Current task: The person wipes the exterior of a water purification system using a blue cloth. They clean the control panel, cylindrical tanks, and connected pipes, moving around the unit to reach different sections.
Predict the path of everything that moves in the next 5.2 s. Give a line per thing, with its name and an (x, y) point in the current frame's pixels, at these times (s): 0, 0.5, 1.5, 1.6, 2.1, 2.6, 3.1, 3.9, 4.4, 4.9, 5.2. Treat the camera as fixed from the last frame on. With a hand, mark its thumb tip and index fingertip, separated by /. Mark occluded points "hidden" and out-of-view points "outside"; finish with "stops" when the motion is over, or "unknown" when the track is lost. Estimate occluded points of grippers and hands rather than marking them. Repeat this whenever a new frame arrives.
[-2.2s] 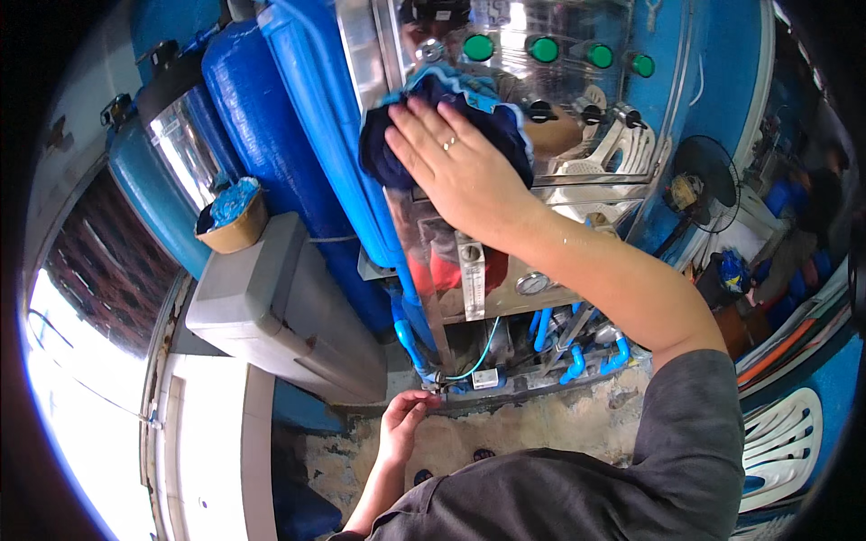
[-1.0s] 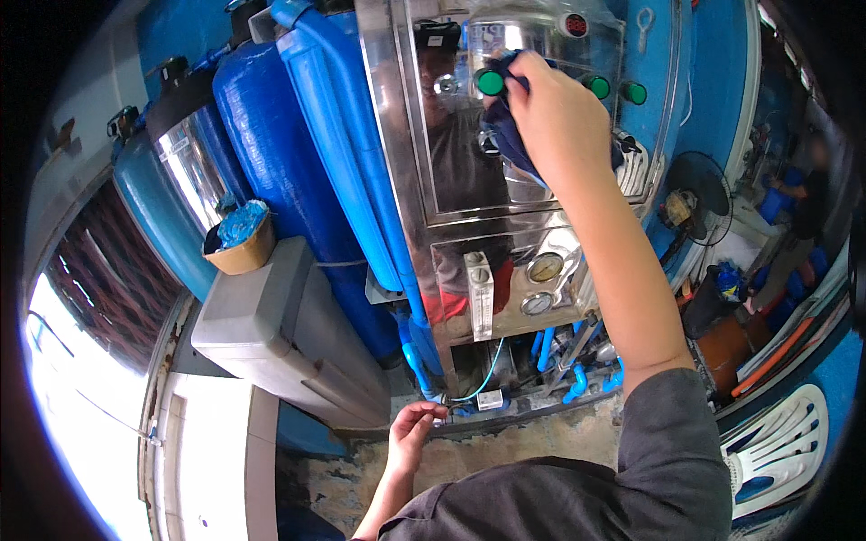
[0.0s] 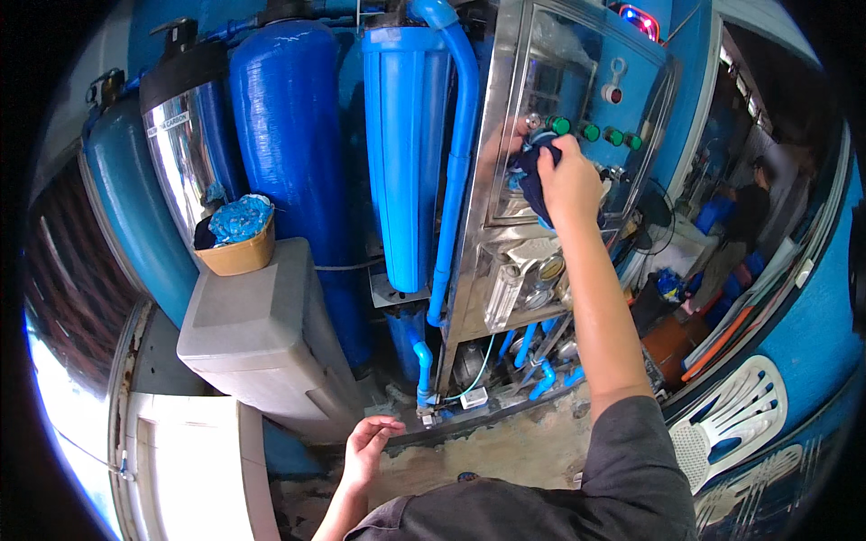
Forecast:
round blue floral cloth with navy backing: (533, 169) (597, 81) (613, 206) (606, 206) (491, 219) (457, 319) (462, 356) (444, 367) (445, 377) stops
left hand: (386, 430)/(392, 420) (383, 432)/(387, 422) (456, 416)/(459, 405) (459, 415)/(462, 403) (472, 427)/(472, 417) (421, 463)/(419, 456) (357, 481)/(358, 473) (351, 479)/(352, 469) (358, 482)/(359, 475) (364, 487)/(367, 479) (368, 486)/(371, 478)
right hand: (545, 146)/(557, 144) (603, 67)/(612, 54) (601, 208)/(618, 190) (592, 214)/(609, 192) (435, 264)/(448, 213) (425, 352)/(437, 320) (445, 364)/(458, 352) (436, 369)/(455, 354) stops

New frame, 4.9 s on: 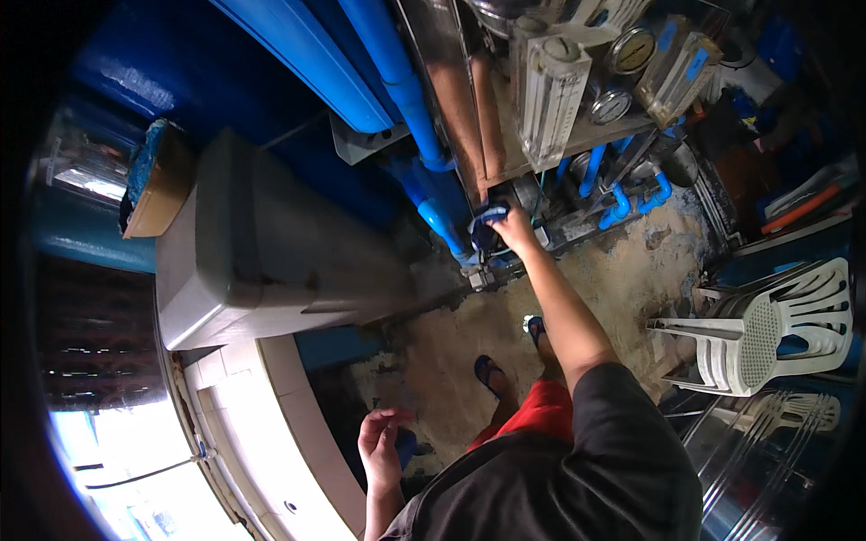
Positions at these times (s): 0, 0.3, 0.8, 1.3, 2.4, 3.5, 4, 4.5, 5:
round blue floral cloth with navy backing: (487, 225) (483, 224) (490, 230) (495, 209) (499, 215) (481, 87) (469, 65) (466, 144) outside
left hand: (393, 422)/(394, 412) (398, 417)/(399, 407) (408, 416)/(410, 406) (425, 416)/(426, 406) (390, 411)/(392, 400) (382, 422)/(381, 410) (373, 437)/(370, 427) (376, 427)/(373, 418) (384, 406)/(383, 396)
right hand: (483, 219)/(492, 197) (478, 217)/(490, 190) (486, 228)/(492, 199) (481, 201)/(470, 185) (492, 210)/(514, 201) (445, 137)/(410, 88) (471, 123)/(467, 105) (471, 194)/(467, 176) (447, 15)/outside

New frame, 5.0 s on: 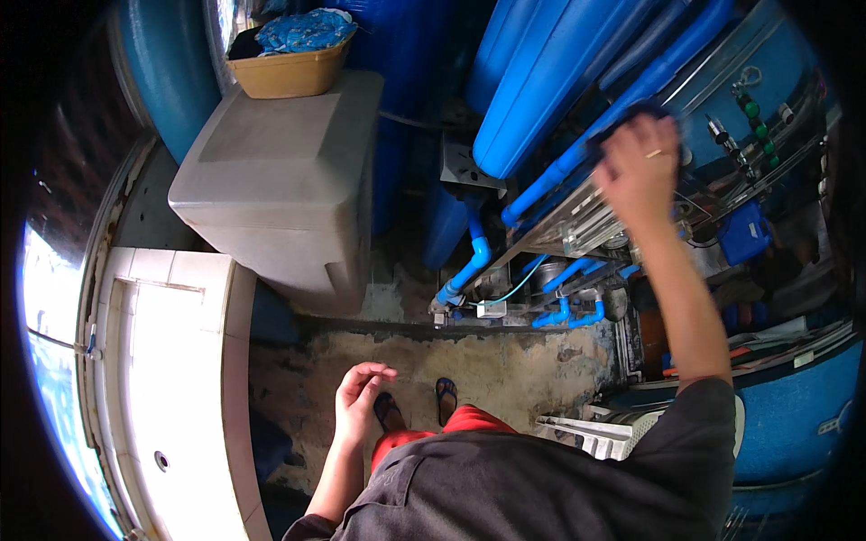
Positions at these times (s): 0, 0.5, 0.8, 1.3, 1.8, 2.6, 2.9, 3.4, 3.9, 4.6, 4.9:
round blue floral cloth with navy backing: (629, 128) (667, 93) (615, 113) (562, 139) (533, 199) (651, 13) (593, 14) outside (587, 2) (598, 5) (545, 97)
left hand: (378, 378)/(381, 369) (382, 379)/(386, 369) (396, 373)/(401, 364) (371, 382)/(374, 372) (381, 381)/(385, 370) (367, 379)/(371, 366) (369, 373)/(372, 363) (327, 380)/(328, 368) (302, 377)/(303, 366) (345, 282)/(351, 271) (335, 283)/(343, 273)
right hand: (607, 162)/(612, 146) (647, 109)/(658, 88) (562, 149)/(573, 133) (564, 169)/(563, 148) (512, 224)/(506, 203) (652, 26)/outside (534, 16)/outside outside outside (587, 7)/(636, 10) (541, 88)/(588, 82)

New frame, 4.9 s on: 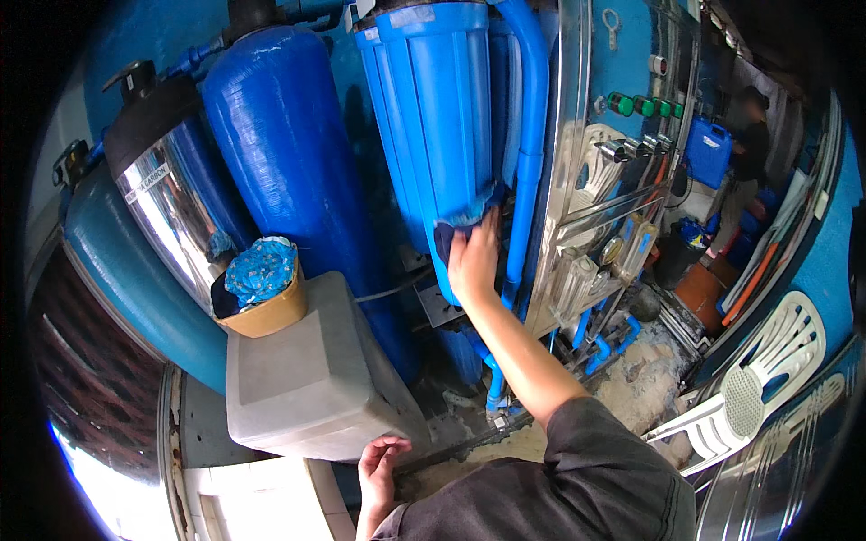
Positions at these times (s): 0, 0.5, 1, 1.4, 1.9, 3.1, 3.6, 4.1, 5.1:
round blue floral cloth with navy backing: (464, 230) (462, 238) (446, 105) (451, 140) (451, 134) (364, 230) (444, 233) (442, 174) (440, 171)
left hand: (394, 449)/(395, 440) (370, 465)/(375, 459) (367, 469)/(371, 462) (367, 466)/(372, 459) (392, 461)/(399, 453) (362, 249)/(373, 231) (435, 215)/(418, 208) (432, 153)/(416, 153) (450, 156)/(412, 146)
right hand: (457, 225)/(488, 192) (449, 235)/(484, 211) (424, 143)/(417, 117) (437, 178)/(437, 161) (436, 173)/(431, 152) (561, 367)/(542, 362) (589, 390)/(578, 389) (570, 405)/(562, 400) (609, 423)/(599, 420)

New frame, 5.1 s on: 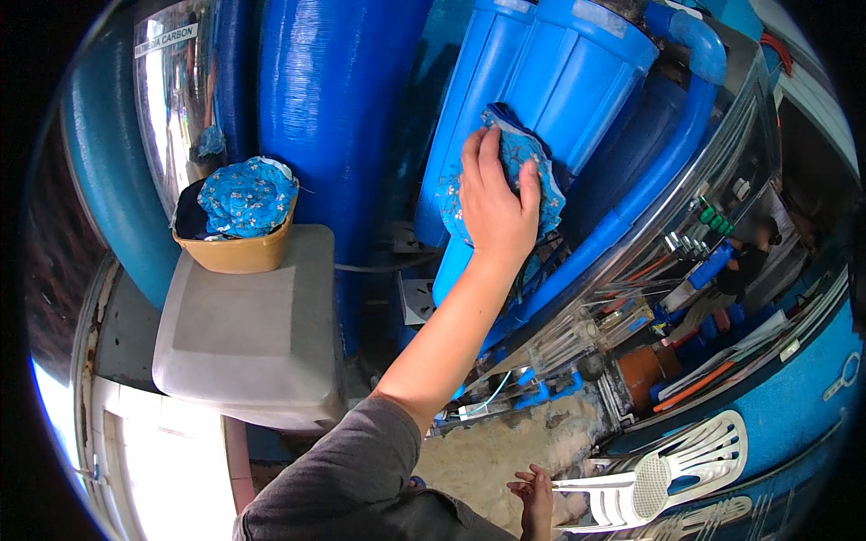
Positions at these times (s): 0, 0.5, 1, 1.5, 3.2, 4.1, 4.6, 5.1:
round blue floral cloth with navy backing: (506, 179) (466, 192) (493, 21) (444, 160) (451, 135) (472, 94) (465, 116) (435, 223)
left hand: (524, 169)/(489, 137) (472, 148)/(484, 157) (501, 30)/(477, 2) (453, 167)/(436, 139) (446, 105)/(441, 97) (499, 90)/(461, 56) (487, 127)/(449, 79) (444, 232)/(421, 199)
right hand: (542, 473)/(532, 467) (527, 459)/(515, 452) (533, 469)/(522, 462) (529, 469)/(521, 463) (533, 472)/(523, 466) (535, 458)/(524, 451) (526, 465)/(517, 456) (524, 471)/(513, 464)

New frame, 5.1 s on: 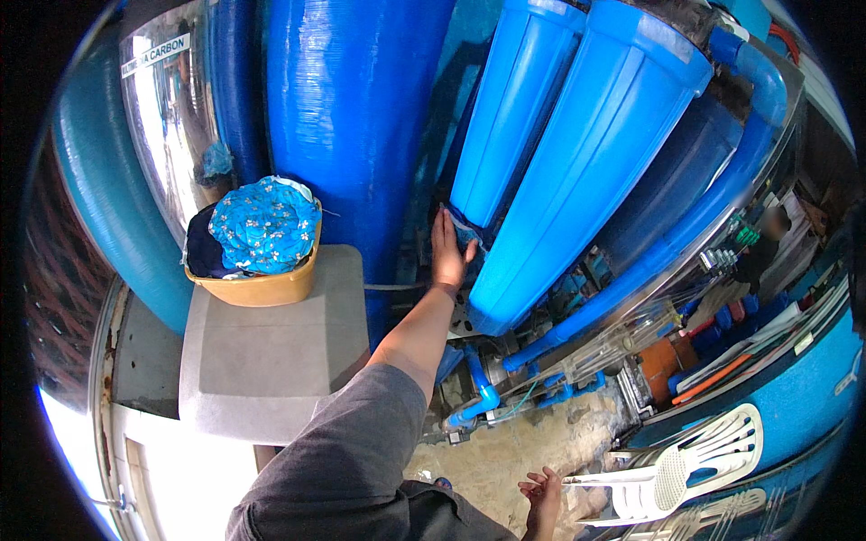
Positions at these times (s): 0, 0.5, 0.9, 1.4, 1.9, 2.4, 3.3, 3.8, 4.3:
round blue floral cloth with navy backing: (461, 233) (515, 56) (496, 85) (464, 100) (612, 63) (542, 92) (562, 139) (548, 147) (558, 158)
left hand: (471, 241)/(446, 208) (538, 37)/(497, 10) (498, 79)/(474, 66) (455, 91)/(462, 82) (684, 83)/(668, 29) (564, 39)/(533, 26) (583, 86)/(547, 65) (588, 111)/(552, 82) (598, 119)/(580, 103)
right hand: (556, 476)/(545, 469) (562, 483)/(551, 475) (555, 484)/(545, 474) (554, 498)/(543, 486) (574, 468)/(561, 460) (583, 458)/(570, 452) (549, 455)/(536, 451) (538, 433)/(555, 397) (519, 211)/(615, 198)

